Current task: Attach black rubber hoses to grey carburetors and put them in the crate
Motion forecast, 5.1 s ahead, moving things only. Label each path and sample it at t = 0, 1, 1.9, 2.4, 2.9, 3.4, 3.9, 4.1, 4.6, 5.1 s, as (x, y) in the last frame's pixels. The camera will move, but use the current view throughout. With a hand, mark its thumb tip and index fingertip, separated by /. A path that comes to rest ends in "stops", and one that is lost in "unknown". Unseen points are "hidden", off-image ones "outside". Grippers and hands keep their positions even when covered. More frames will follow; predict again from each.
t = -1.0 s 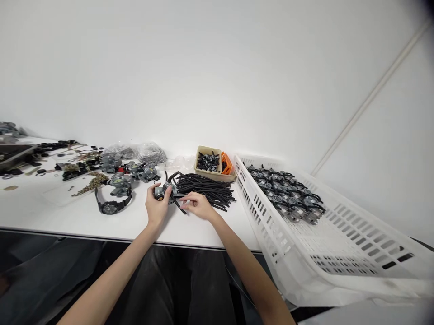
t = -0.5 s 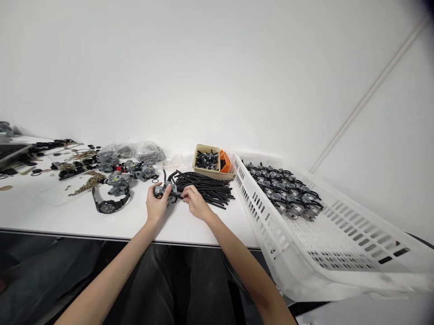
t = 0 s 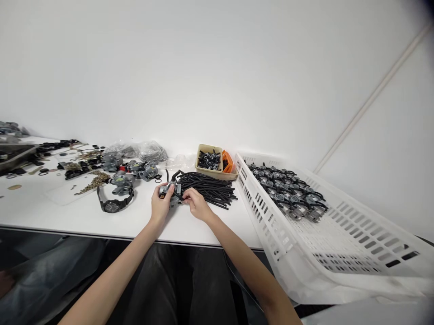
grey carburetor: (171, 193) (174, 194) (176, 195) (176, 195) (174, 198) (177, 209) (176, 211) (176, 212) (177, 209) (171, 197)
thin black rubber hose: (181, 200) (180, 183) (177, 182) (176, 182) (177, 205) (171, 219) (169, 221) (169, 221) (171, 219) (172, 202)
left hand: (173, 186)/(169, 184) (176, 186)/(173, 183) (178, 188)/(176, 184) (177, 187)/(175, 185) (166, 183)/(174, 187) (178, 188)/(187, 195) (178, 189)/(187, 195) (179, 189)/(188, 194) (177, 188)/(187, 193) (157, 185)/(166, 185)
right hand: (189, 200)/(183, 200) (178, 202)/(183, 182) (178, 205)/(182, 190) (178, 202)/(181, 189) (188, 192)/(188, 182) (184, 194)/(183, 191) (183, 193)/(182, 194) (183, 193)/(183, 193) (185, 191)/(184, 188) (167, 214)/(179, 183)

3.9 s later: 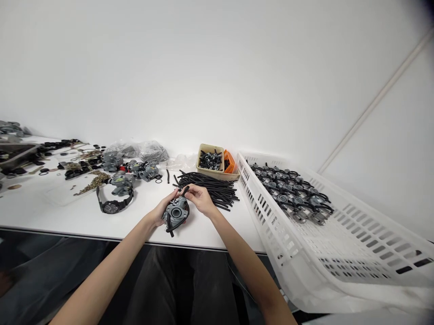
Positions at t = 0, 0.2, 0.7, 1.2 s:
grey carburetor: (176, 213) (177, 214) (178, 210) (172, 198)
thin black rubber hose: (169, 223) (169, 224) (171, 221) (172, 204)
left hand: (179, 190)/(188, 196) (179, 191)/(189, 196) (178, 189)/(188, 195) (157, 186)/(167, 186)
right hand: (184, 194)/(183, 195) (184, 195)/(183, 195) (186, 192)/(185, 189) (167, 216)/(180, 184)

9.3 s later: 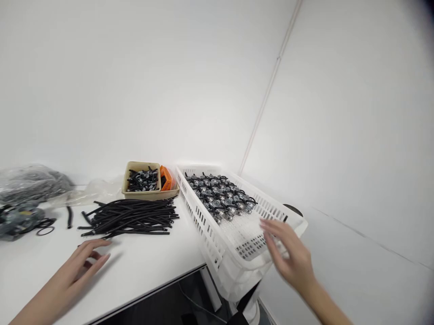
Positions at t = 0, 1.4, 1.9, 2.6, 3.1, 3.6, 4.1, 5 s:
grey carburetor: hidden hidden outside (114, 253) (115, 248) (113, 246) (121, 238) (108, 215)
short black hose with metal cap: hidden hidden hidden hidden hidden hidden (152, 186) (128, 209)
right hand: (269, 240)/(262, 227) (141, 209)/(133, 209) (142, 208)/(135, 208) (144, 206)/(138, 206) (146, 187)/(142, 187) (146, 187)/(142, 186) (152, 179)/(155, 174) (124, 213)/(122, 208)

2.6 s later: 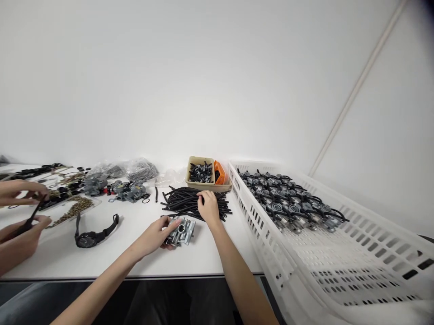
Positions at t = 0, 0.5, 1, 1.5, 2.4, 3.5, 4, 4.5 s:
grey carburetor: (180, 231) (181, 227) (179, 224) (185, 220) (177, 199) stops
short black hose with metal cap: hidden hidden hidden (208, 180) (189, 196) (187, 198) stops
left hand: (182, 219)/(174, 229) (179, 211)/(174, 224) (182, 236)/(182, 210) (189, 229)/(187, 211) (170, 204)/(174, 192) stops
right hand: (201, 197)/(196, 196) (202, 180)/(199, 179) (202, 180)/(199, 179) (208, 173)/(210, 168) (186, 200)/(186, 195) (184, 200)/(184, 195) stops

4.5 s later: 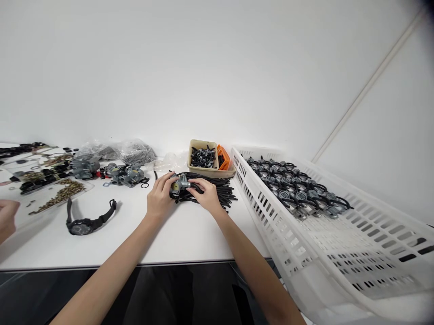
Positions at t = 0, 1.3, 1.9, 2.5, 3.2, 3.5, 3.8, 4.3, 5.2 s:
left hand: (172, 189)/(178, 178) (176, 191)/(182, 180) (171, 190)/(178, 178) (176, 190)/(181, 180) (180, 191)/(178, 178) (183, 194)/(181, 180) (184, 191)/(177, 178) (186, 191)/(175, 177) (188, 192)/(178, 177)

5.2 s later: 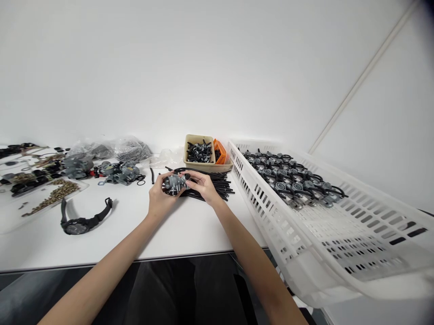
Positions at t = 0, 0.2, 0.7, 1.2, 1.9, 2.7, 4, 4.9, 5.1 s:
grey carburetor: (174, 184) (174, 185) (174, 185) (173, 185) (175, 185) (175, 185) (185, 185) (177, 179) (174, 178)
short black hose with metal cap: (189, 177) (189, 174) (192, 178) (191, 179) (191, 181) (190, 179) (197, 171) stops
left hand: (184, 187)/(173, 173) (185, 188)/(174, 173) (185, 188)/(175, 174) (185, 188)/(174, 174) (185, 189)/(174, 174) (186, 190)/(175, 174) (190, 195)/(182, 179) (177, 187)/(169, 181) (176, 186)/(168, 181)
right hand: (184, 182)/(181, 174) (184, 183)/(186, 175) (182, 184)/(181, 177) (182, 184)/(183, 174) (185, 182)/(182, 176) (183, 182)/(182, 177) (194, 172)/(191, 171) (190, 177)/(195, 176) (186, 181)/(190, 173)

